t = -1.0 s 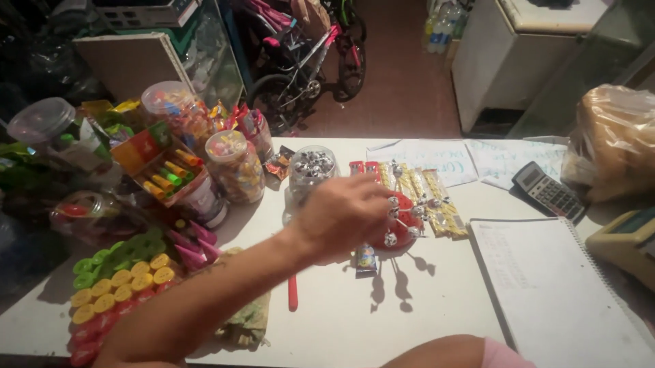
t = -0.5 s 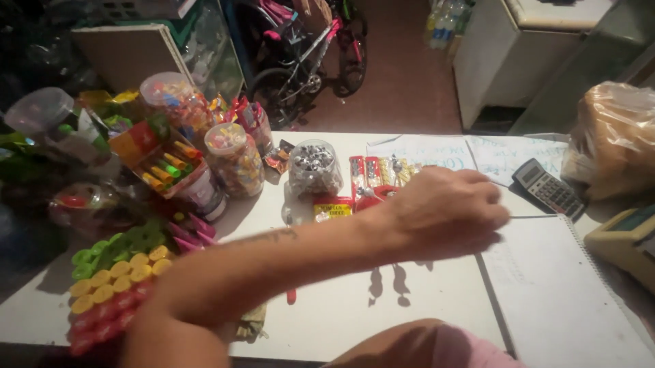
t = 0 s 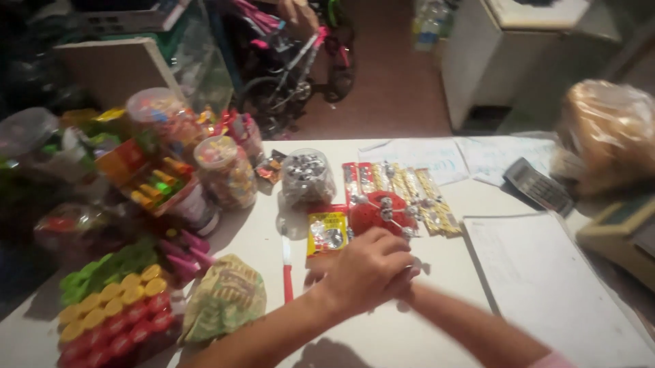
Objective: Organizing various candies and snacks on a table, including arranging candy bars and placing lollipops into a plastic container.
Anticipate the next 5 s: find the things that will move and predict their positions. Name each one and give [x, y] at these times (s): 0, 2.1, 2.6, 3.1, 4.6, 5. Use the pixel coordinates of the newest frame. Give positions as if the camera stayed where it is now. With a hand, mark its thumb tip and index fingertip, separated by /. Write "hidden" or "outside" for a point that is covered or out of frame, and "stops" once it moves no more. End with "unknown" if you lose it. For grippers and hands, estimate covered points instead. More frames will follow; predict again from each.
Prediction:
right hand: [324, 289]/[309, 280] [329, 108]/[333, 105] unknown

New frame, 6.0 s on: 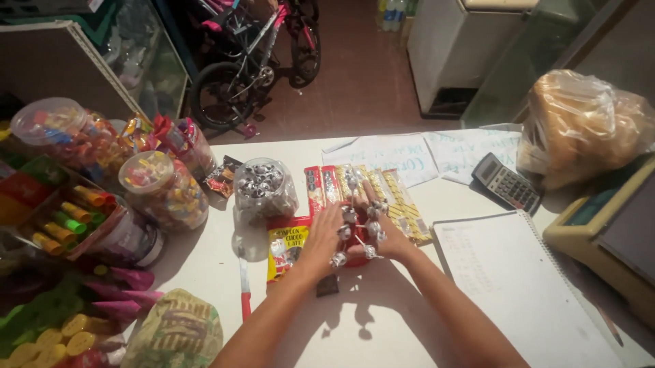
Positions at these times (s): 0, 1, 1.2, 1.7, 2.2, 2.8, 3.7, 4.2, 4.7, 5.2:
red perforated dome lollipop holder: [355, 237] [355, 237] [355, 237] [355, 237] [355, 237] [355, 237] [380, 266] [353, 279] stops
bunch of silver-wrapped lollipops: [343, 237] [338, 235] [336, 236] [340, 244] [339, 245] [327, 233] [347, 250] [319, 238] [310, 241] [306, 252]
bunch of silver-wrapped lollipops: [375, 223] [364, 216] [363, 214] [372, 212] [360, 228] [400, 210] [401, 232] [332, 232] [319, 238] [303, 259]
left hand: [357, 257]/[341, 213] [347, 234]/[349, 213] [346, 233]/[347, 213] [357, 240]/[351, 216] [357, 234]/[356, 227] [342, 234]/[346, 233] [358, 259]/[361, 256] [320, 249]/[317, 261] [330, 264]/[315, 270] [304, 256]/[296, 252]
right hand: [344, 257]/[350, 190] [362, 237]/[350, 228] [365, 232]/[355, 230] [370, 214]/[354, 213] [358, 239]/[361, 222] [394, 211]/[390, 216] [395, 237]/[390, 238] [339, 241]/[342, 237] [325, 245]/[334, 244] [321, 230]/[323, 212]

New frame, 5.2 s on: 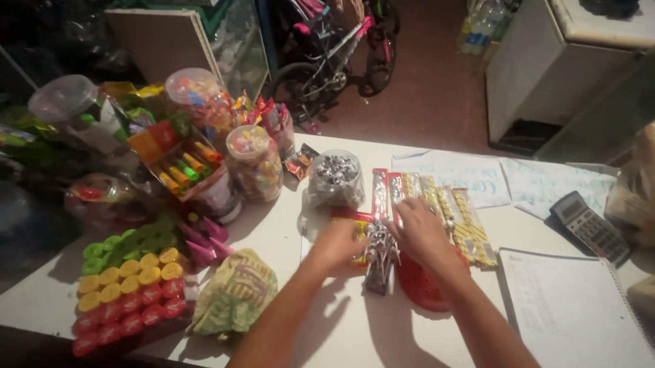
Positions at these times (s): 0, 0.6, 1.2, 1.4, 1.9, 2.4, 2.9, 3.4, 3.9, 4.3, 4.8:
handful of silver-wrapped lollipops: hidden hidden hidden hidden [346, 158] [350, 233] [353, 237] [353, 237] [353, 237] [353, 237] hidden
small bunch of wrapped lollipops: hidden hidden hidden hidden hidden hidden hidden hidden hidden [338, 156] [317, 225]
left hand: [371, 245]/[361, 240] [320, 213]/[307, 183] [327, 212]/[310, 186] [325, 212]/[309, 186] [324, 218]/[310, 192] [347, 247]/[339, 231] [330, 248]/[329, 242] [326, 238]/[320, 221] [327, 238]/[323, 223] [321, 242]/[318, 227] [321, 241]/[314, 235]
right hand: [386, 226]/[391, 210] [328, 178]/[323, 172] [334, 175]/[332, 170] [332, 170]/[329, 169] [345, 160]/[342, 161] [340, 226]/[339, 225] [329, 176]/[329, 164] [321, 180]/[321, 171] [320, 177]/[320, 171] [341, 156]/[339, 155] [317, 233]/[314, 221]

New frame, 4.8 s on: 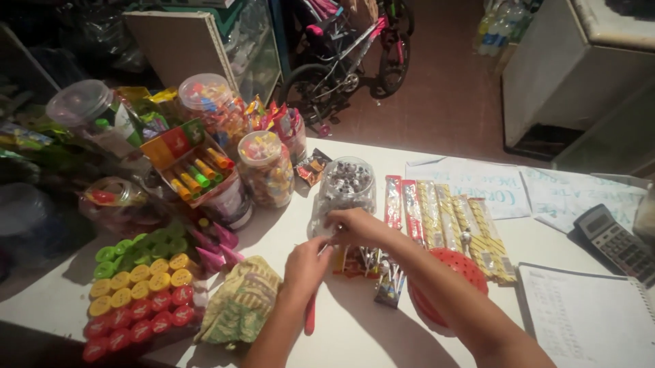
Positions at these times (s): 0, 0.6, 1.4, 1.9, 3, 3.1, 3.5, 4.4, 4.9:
small bunch of wrapped lollipops: [330, 233] [326, 243] [324, 236] [323, 237] [313, 238] stops
left hand: [334, 250]/[326, 243] [320, 260]/[319, 258] [334, 241]/[327, 237] [329, 242]/[322, 237] [327, 269]/[319, 250] [327, 268]/[320, 253] [319, 268]/[316, 262] [325, 252]/[315, 242] [323, 249]/[313, 242]
right hand: [329, 242]/[327, 229] [332, 217]/[333, 209] [334, 189]/[328, 183] [342, 188]/[334, 181] [333, 255]/[322, 248] [335, 252]/[322, 247] [331, 220]/[320, 211] [357, 156]/[359, 158] [343, 231]/[336, 223]

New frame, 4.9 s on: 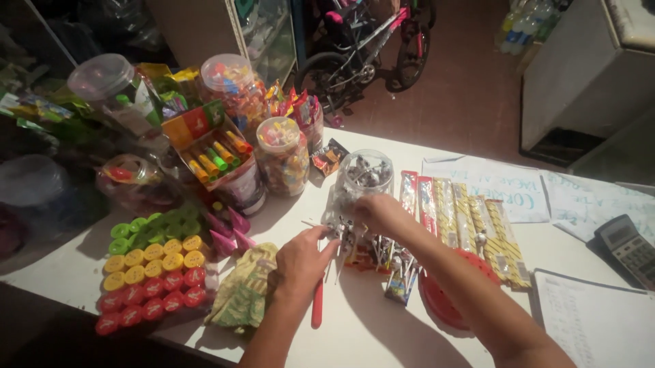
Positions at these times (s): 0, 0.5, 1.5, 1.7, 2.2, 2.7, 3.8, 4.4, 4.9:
clear plastic lollipop jar: [365, 179] [365, 179] [365, 179] [365, 179] [365, 180] [366, 169] [338, 238] [311, 241] [305, 240]
left hand: [338, 241]/[327, 233] [338, 239]/[328, 232] [333, 240]/[328, 234] [335, 240]/[329, 235] [339, 240]/[328, 230] [341, 244]/[307, 214] [334, 255]/[295, 209] [290, 246]/[280, 225] [277, 257]/[282, 242]
right hand: [358, 224]/[351, 215] [364, 169]/[366, 164] [355, 221]/[355, 214] [349, 226]/[351, 224] [358, 201]/[358, 194] [373, 188]/[368, 186] [373, 223]/[363, 228] [376, 225]/[375, 233] [372, 233]/[379, 222]

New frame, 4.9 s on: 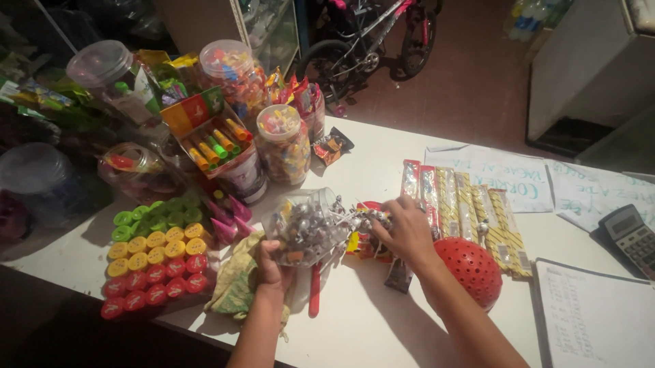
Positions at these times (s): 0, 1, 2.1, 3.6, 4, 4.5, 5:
clump of silver-wrapped lollipops: [341, 218] [348, 218] [347, 219] [350, 207] [346, 206] [351, 196] [351, 196]
right hand: [374, 222]/[380, 211] [347, 229]/[344, 217] [363, 216]/[355, 213] [369, 206]/[364, 196] [355, 202]/[348, 192] [322, 232]/[319, 213] [325, 232]/[321, 215]

